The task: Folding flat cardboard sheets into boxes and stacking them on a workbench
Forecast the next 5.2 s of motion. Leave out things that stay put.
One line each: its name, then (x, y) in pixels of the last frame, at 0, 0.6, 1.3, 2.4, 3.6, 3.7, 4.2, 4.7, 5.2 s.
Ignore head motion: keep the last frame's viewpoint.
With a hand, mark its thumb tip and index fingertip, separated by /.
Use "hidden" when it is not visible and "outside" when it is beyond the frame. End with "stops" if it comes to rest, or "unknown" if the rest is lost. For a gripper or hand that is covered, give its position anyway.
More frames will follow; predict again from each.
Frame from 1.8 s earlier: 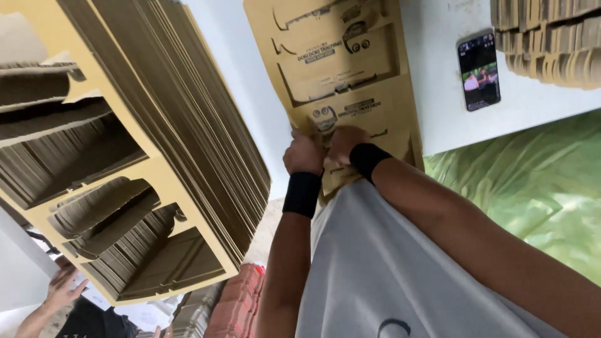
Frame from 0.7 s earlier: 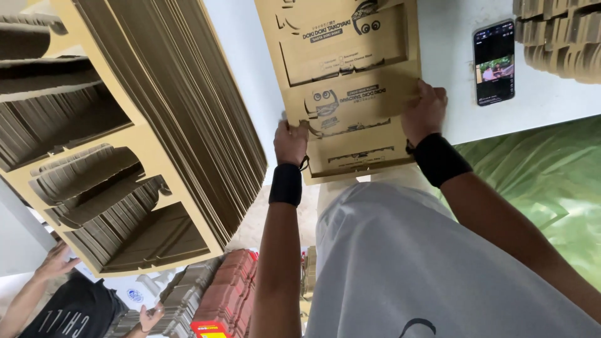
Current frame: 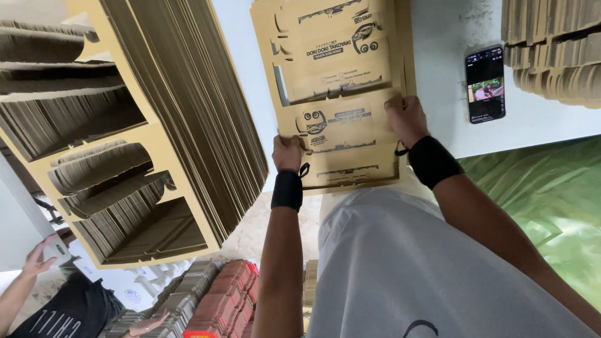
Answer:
left hand: (298, 138)/(286, 135) (380, 114)/(326, 86) (371, 110)/(324, 83) (359, 116)/(320, 86) (378, 123)/(318, 106) (385, 121)/(317, 106) (385, 117)/(320, 104) (381, 114)/(318, 104) (384, 145)/(347, 97)
right hand: (386, 107)/(394, 107) (394, 110)/(394, 108) (370, 99)/(389, 117) (372, 125)/(386, 125) (393, 127)/(396, 121) (393, 128)/(396, 119) (392, 125)/(394, 123) (388, 126)/(388, 126) (391, 137)/(400, 134)

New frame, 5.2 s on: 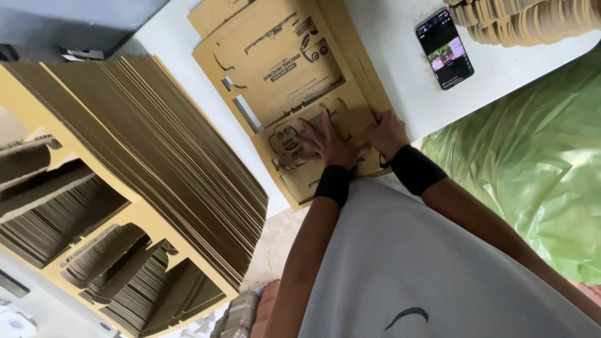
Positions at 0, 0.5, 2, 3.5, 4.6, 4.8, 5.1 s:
left hand: (365, 141)/(313, 108) (366, 138)/(317, 103) (356, 110)/(298, 115) (356, 113)/(295, 116) (354, 112)/(295, 118) (353, 105)/(296, 119) (348, 100)/(296, 117)
right hand: (371, 127)/(379, 122) (369, 120)/(365, 134) (370, 117)/(376, 131) (366, 115)/(368, 112) (372, 118)/(370, 110) (366, 119)/(367, 116) (367, 116)/(368, 116)

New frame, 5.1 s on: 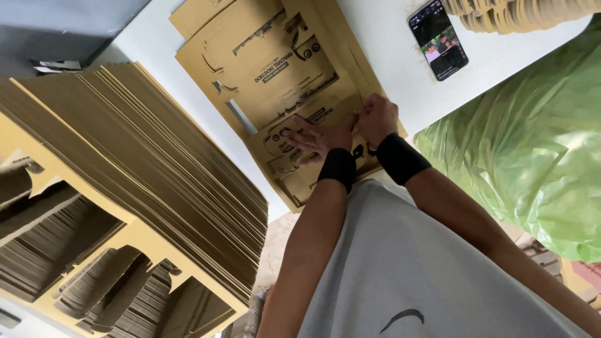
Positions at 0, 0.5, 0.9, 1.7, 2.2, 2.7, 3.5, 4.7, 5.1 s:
left hand: (346, 95)/(291, 117) (352, 89)/(299, 111) (350, 103)/(298, 117) (353, 106)/(292, 115) (356, 109)/(291, 115) (337, 86)/(283, 119) (346, 107)/(289, 114) (344, 114)/(291, 113) (336, 118)/(287, 108)
right hand: (362, 110)/(364, 109) (361, 113)/(363, 114) (361, 113)/(363, 111) (356, 111)/(363, 101) (362, 109)/(363, 102) (362, 107)/(366, 104) (367, 111)/(364, 128) (353, 108)/(360, 120) (343, 106)/(354, 119)

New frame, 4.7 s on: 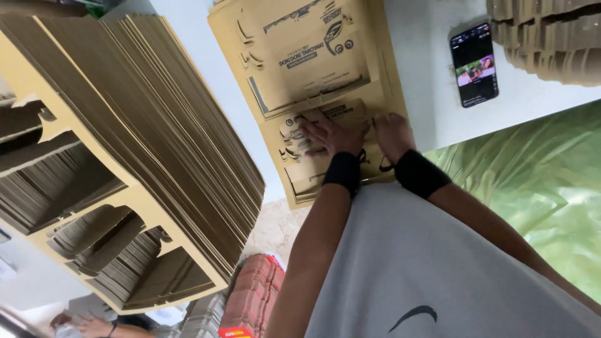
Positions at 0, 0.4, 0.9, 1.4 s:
printed die-cut cardboard sheets: (308, 89) (294, 93) (292, 92) (302, 93)
left hand: (362, 122)/(309, 109) (353, 123)/(307, 103) (276, 127)/(260, 111) (261, 124)/(251, 116)
right hand: (372, 118)/(375, 131) (363, 115)/(370, 130) (364, 114)/(367, 128) (358, 124)/(360, 133)

